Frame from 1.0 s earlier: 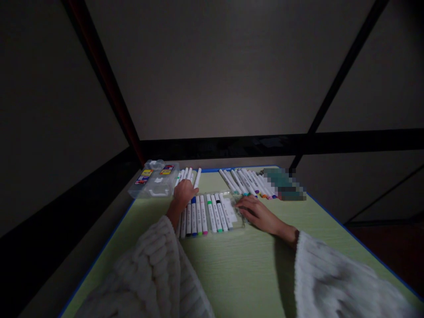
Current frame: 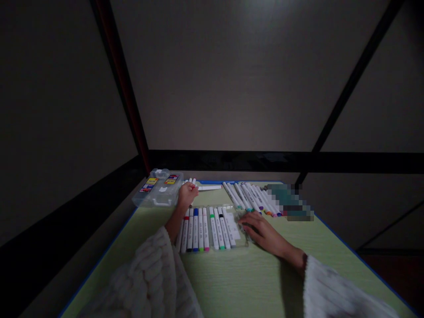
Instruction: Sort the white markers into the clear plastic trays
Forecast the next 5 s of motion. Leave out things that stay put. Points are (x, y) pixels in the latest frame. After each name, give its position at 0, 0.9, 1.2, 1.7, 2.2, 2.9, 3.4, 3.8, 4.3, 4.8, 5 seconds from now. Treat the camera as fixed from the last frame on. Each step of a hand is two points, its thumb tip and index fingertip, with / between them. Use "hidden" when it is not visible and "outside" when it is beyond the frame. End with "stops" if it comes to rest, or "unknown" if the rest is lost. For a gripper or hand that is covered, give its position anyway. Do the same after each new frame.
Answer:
white marker with red end: (209, 189) (217, 190) (219, 191) (227, 199) (227, 206) (229, 215) (233, 218) (235, 221) (234, 225) stops
right hand: (245, 227)/(237, 225) (245, 226)/(237, 224) (245, 222)/(241, 222) (244, 220)/(243, 223) (245, 225)/(241, 231) (238, 244)/(242, 242) (240, 243)/(247, 243) (241, 245)/(247, 243) (241, 249)/(244, 241) (241, 252)/(232, 227) (240, 252)/(232, 227)

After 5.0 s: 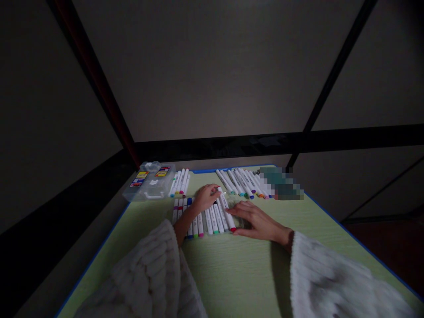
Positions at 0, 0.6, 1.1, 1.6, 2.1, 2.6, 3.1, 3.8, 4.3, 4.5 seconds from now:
white marker with red end: (227, 211) (227, 211) (227, 211) (226, 211) (226, 210) (224, 202) (224, 195) (228, 190) (235, 185) (234, 183)
left hand: (220, 193)/(221, 189) (221, 193)/(220, 189) (221, 194)/(220, 189) (220, 193)/(219, 189) (218, 190)/(219, 189) (214, 182)/(212, 182) (213, 181)/(212, 179) stops
right hand: (233, 235)/(225, 213) (234, 235)/(224, 222) (233, 235)/(224, 222) (232, 234)/(224, 222) (232, 235)/(225, 221) (234, 224)/(227, 214) (237, 219)/(228, 212) (240, 213)/(231, 206) (243, 205)/(236, 199) (243, 204)/(237, 199)

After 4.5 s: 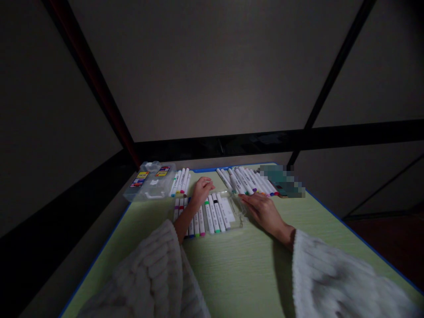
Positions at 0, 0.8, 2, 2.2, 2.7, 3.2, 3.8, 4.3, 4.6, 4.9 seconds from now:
left hand: (212, 183)/(212, 181) (212, 184)/(213, 183) (213, 185)/(213, 184) (213, 185)/(213, 184) (213, 185)/(214, 184) (213, 186)/(214, 185) (214, 186)/(215, 187) (207, 182)/(207, 181) (192, 184)/(193, 181) (185, 188)/(186, 187)

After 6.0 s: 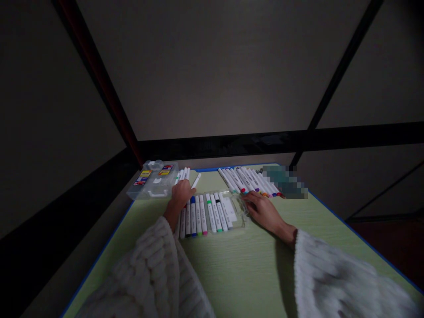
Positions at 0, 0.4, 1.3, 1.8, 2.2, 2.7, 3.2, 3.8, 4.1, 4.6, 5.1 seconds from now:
white marker with brown end: (196, 182) (198, 180) (213, 170) (232, 176) (232, 182) (233, 185) (233, 186) (228, 190) (227, 192) (224, 194) (224, 198)
left hand: (193, 190)/(189, 189) (194, 186)/(191, 187) (210, 177)/(209, 184) (231, 184)/(228, 192) (235, 193)/(231, 199) (238, 199)/(235, 202) (239, 198)/(237, 198) (222, 177)/(220, 174) (223, 178)/(219, 173) (219, 177)/(215, 175) (221, 180)/(217, 178)
right hand: (249, 204)/(241, 202) (249, 204)/(240, 202) (248, 204)/(239, 201) (245, 202)/(239, 200) (239, 205)/(238, 206) (236, 207)/(239, 208) (236, 204)/(240, 213) (234, 208)/(239, 217) (232, 211)/(238, 217) (231, 219)/(233, 216) (231, 220)/(236, 220)

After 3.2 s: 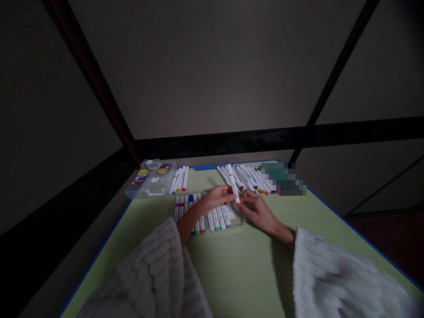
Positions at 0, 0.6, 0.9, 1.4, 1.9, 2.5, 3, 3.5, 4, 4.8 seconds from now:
white marker with brown end: (234, 185) (228, 189) (228, 192) (225, 193) (225, 198) (226, 205) (227, 208) stops
left hand: (239, 197)/(237, 197) (223, 176)/(219, 173) (223, 177)/(219, 172) (219, 176)/(215, 174) (221, 179)/(217, 177) (220, 184)/(221, 184) (219, 190)/(223, 189) stops
right hand: (236, 203)/(241, 212) (234, 207)/(239, 215) (233, 209)/(238, 215) (231, 218)/(233, 215) (232, 219)/(236, 218) (231, 226)/(238, 220) (232, 226)/(231, 213) (234, 226)/(228, 213) (234, 223)/(229, 215) (243, 219)/(232, 223)

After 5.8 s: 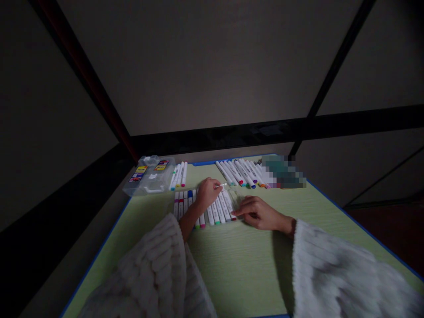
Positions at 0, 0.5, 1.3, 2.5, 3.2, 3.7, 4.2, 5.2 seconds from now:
left hand: (220, 187)/(221, 186) (219, 187)/(220, 187) (219, 186)/(219, 189) (219, 186)/(221, 187) (218, 185)/(222, 187) (218, 185)/(222, 187) (205, 181)/(208, 183) (188, 181)/(187, 177)

